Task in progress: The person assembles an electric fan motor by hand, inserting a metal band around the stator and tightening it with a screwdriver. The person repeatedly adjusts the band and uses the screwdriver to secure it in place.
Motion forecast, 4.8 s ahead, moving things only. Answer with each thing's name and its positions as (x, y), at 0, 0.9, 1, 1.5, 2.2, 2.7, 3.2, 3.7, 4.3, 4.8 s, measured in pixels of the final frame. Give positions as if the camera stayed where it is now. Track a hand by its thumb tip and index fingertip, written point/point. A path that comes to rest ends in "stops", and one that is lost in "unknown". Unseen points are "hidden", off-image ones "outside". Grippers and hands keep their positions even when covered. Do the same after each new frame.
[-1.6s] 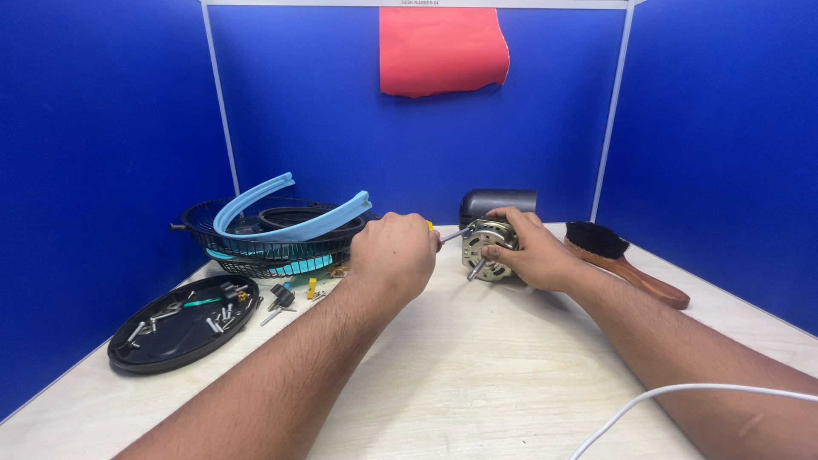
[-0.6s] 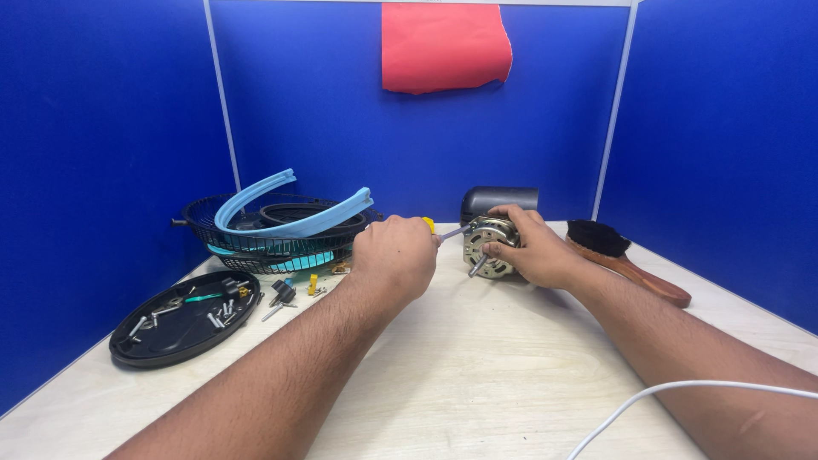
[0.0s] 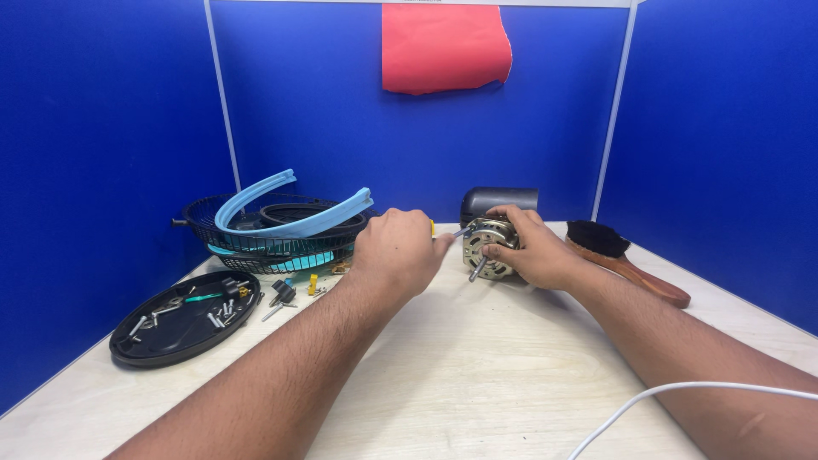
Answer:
metal electric fan motor: (491, 248) (490, 249) (491, 250) (475, 253) (469, 265) stops
screwdriver: (441, 241) (413, 247) (414, 254) (412, 271) hidden hidden hidden hidden hidden hidden
left hand: (446, 243)/(414, 256) (404, 257)/(389, 255) (404, 266)/(390, 260) (401, 283)/(391, 275) (459, 251)/(467, 232) (459, 238)/(468, 231) (462, 247)/(467, 234) (459, 238)/(468, 230) (460, 247)/(465, 230) (457, 233)/(466, 229)
right hand: (482, 247)/(490, 213) (495, 251)/(488, 214) (503, 250)/(485, 217) (482, 247)/(474, 212) (474, 280)/(457, 228) stops

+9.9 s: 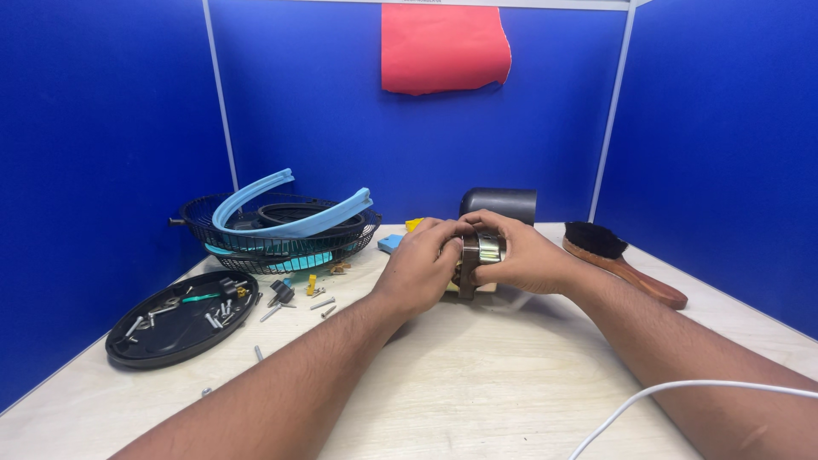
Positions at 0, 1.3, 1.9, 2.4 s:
right hand: (474, 280)/(457, 227) (475, 280)/(457, 227) (474, 276)/(455, 229) (485, 245)/(456, 228)

